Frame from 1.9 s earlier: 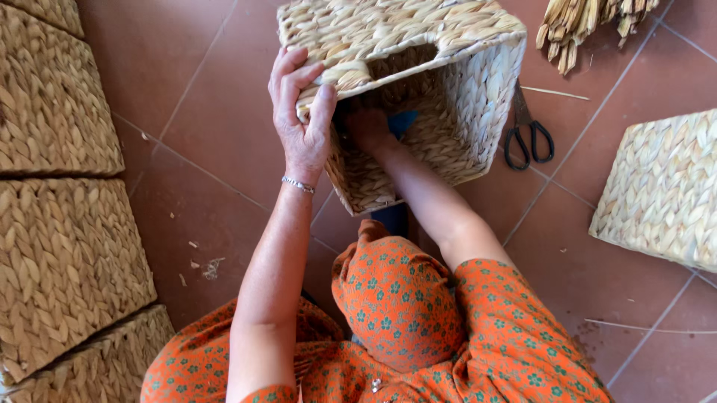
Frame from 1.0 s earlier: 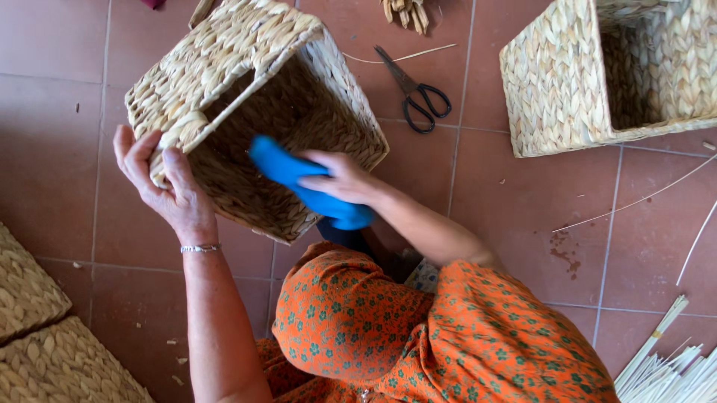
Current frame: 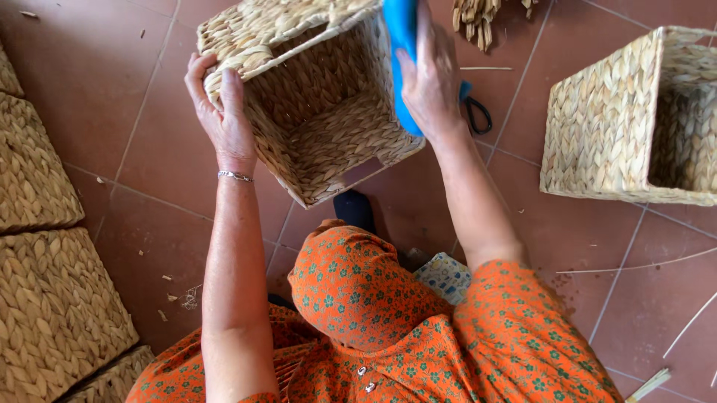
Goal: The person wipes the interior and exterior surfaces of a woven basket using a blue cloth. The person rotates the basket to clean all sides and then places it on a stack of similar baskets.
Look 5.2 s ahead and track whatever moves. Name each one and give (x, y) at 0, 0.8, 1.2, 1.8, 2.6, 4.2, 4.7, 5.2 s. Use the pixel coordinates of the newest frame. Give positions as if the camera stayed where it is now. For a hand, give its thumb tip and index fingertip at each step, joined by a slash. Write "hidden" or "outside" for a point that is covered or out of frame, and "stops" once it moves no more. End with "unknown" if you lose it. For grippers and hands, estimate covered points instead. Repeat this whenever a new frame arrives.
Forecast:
woven basket with handle slots: (314, 90) (302, 84) (314, 81) (275, 89) outside hidden hidden hidden
woven basket with handle slots: hidden hidden hidden hidden hidden hidden outside (24, 304)
blue cloth: (406, 62) (360, 99) (343, 111) (390, 137) outside (199, 163) (108, 272) (192, 217)
left hand: (228, 69)/(211, 53) (277, 146)/(240, 116) (271, 136)/(242, 110) (273, 171)/(237, 146) (682, 157)/(687, 55) unknown
right hand: (399, 46)/outside (359, 104)/(355, 71) (358, 126)/(336, 96) (374, 108)/(388, 89) outside (176, 173)/(149, 135) outside/(43, 250) (97, 202)/(114, 199)

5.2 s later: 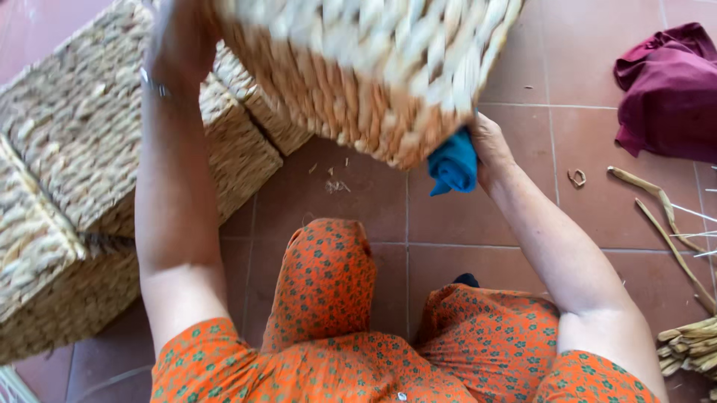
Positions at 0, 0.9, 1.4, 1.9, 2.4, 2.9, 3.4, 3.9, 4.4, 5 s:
woven basket with handle slots: (364, 67) (480, 159) (483, 158) (480, 156) (472, 150) (472, 154) stops
blue cloth: (453, 160) (525, 148) (536, 119) (464, 151) (439, 191) (483, 102) (478, 160) (487, 208) (553, 147) (516, 179)
left hand: outside (400, 159)/(410, 157) (400, 158)/(415, 165) (401, 152)/(411, 159) (390, 158)/(410, 166) (390, 159)/(408, 166) (393, 156)/(409, 167) (392, 152)/(405, 164) (399, 149)/(401, 163) (387, 148)/(396, 160)
right hand: (465, 97)/(442, 97) (506, 172)/(521, 137) (499, 98)/(500, 83) (469, 162)/(445, 145) (426, 203)/(412, 179) (475, 106)/(460, 72) (477, 171)/(457, 154) (481, 223)/(463, 198) (548, 146)/(544, 119) (517, 183)/(503, 159)

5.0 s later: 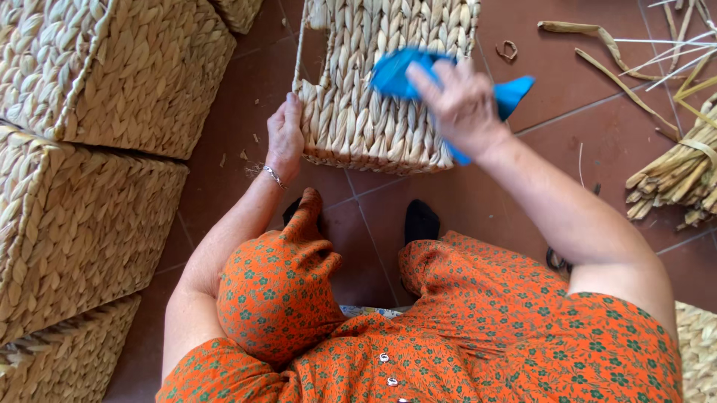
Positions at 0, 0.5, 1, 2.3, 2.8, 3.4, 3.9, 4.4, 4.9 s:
blue cloth: (437, 87) (361, 124) (441, 21) (419, 61) (413, 59) (408, 60) (408, 59) (401, 79) (465, 52)
left hand: (292, 98)/(311, 108) (286, 97)/(318, 104) (283, 96)/(317, 103) (316, 80)/(309, 62) (320, 69)/(320, 74) (305, 6)/(293, 10) (281, 8)/(284, 19) (298, 82)/(319, 88) (310, 91)/(323, 95)
right hand: (440, 91)/(415, 68) (370, 132)/(342, 113) (416, 20)/outside (423, 70)/(398, 40) (418, 69)/(393, 38) (414, 73)/(388, 39) (415, 73)/(390, 39) (400, 97)/(373, 76) (460, 48)/(429, 17)

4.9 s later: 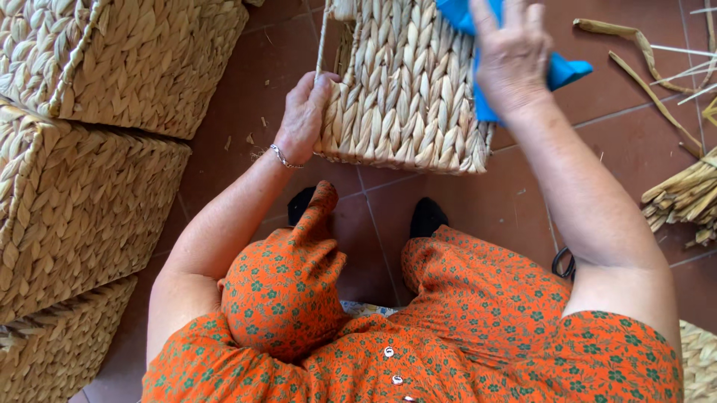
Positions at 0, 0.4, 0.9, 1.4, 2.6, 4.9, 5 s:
woven basket with handle slots: (409, 78) (412, 79) (409, 86) (411, 90) (430, 46) hidden (409, 55)
blue cloth: (504, 50) (400, 149) (421, 68) (445, 152) (561, 71) hidden (511, 54)
left hand: (325, 77)/(338, 82) (320, 78)/(336, 84) (305, 65)/(334, 82) (324, 75)/(353, 88) (348, 78)/(364, 83) (419, 184)/(449, 177) (391, 122)/(406, 94)
right hand: (499, 45)/(470, 6) (414, 160)/(383, 148) (432, 82)/(406, 60) (460, 168)/(418, 167) (556, 38)/outside unknown

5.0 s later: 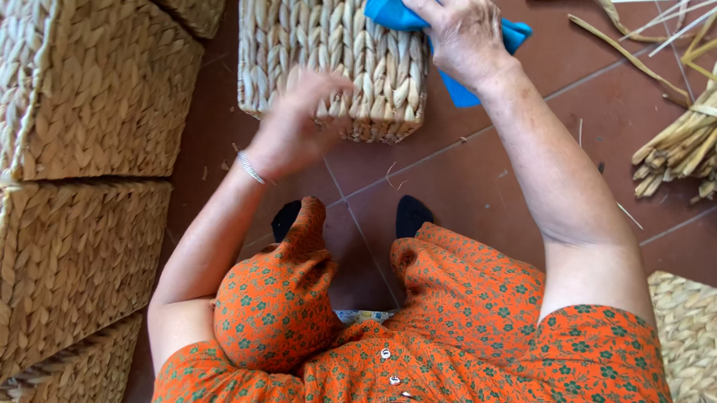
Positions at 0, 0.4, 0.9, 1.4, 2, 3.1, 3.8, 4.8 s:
woven basket with handle slots: (334, 58) (344, 42) (333, 45) (324, 51) (331, 51) (330, 54) (335, 47) (341, 62)
blue cloth: (437, 34) (362, 88) (291, 103) outside hidden (344, 83) (296, 131) (416, 49)
left hand: (335, 127)/(340, 97) (248, 52)/(273, 53) (234, 84)/(274, 79) (249, 84)/(281, 79) (254, 86)/(284, 81) (246, 89)/(281, 81) (247, 86)/(286, 81) (267, 62)/(282, 55)
right hand: (431, 21)/outside (365, 84)/(331, 83) (315, 122)/(270, 101) outside unknown

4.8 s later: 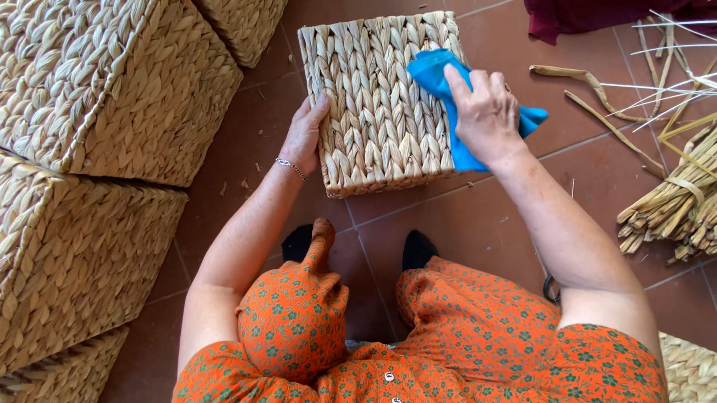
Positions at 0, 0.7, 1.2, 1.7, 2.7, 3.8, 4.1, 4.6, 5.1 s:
woven basket with handle slots: (387, 103) (402, 99) (408, 74) (396, 76) (417, 108) (420, 116) (414, 106) (414, 122) (419, 119)
blue cloth: (459, 101) (505, 80) (501, 86) (486, 78) (402, 90) (462, 80) (418, 112) (466, 65) (490, 67)
left hand: (323, 94)/(334, 90) (332, 75)/(333, 54) (364, 104)/(378, 106) (345, 110)/(366, 111) (334, 120)/(359, 127) (364, 94)/(370, 92) (329, 69)/(355, 72) (335, 81)/(358, 81) (339, 73)/(362, 75)
right hand: (464, 99)/(445, 67) (508, 56)/(503, 43) (505, 69)/(517, 34) (484, 77)/(470, 52) (416, 101)/(388, 74) (454, 80)/(432, 63) (431, 125)/(403, 103) (444, 45)/(437, 18) (481, 47)/(463, 18)

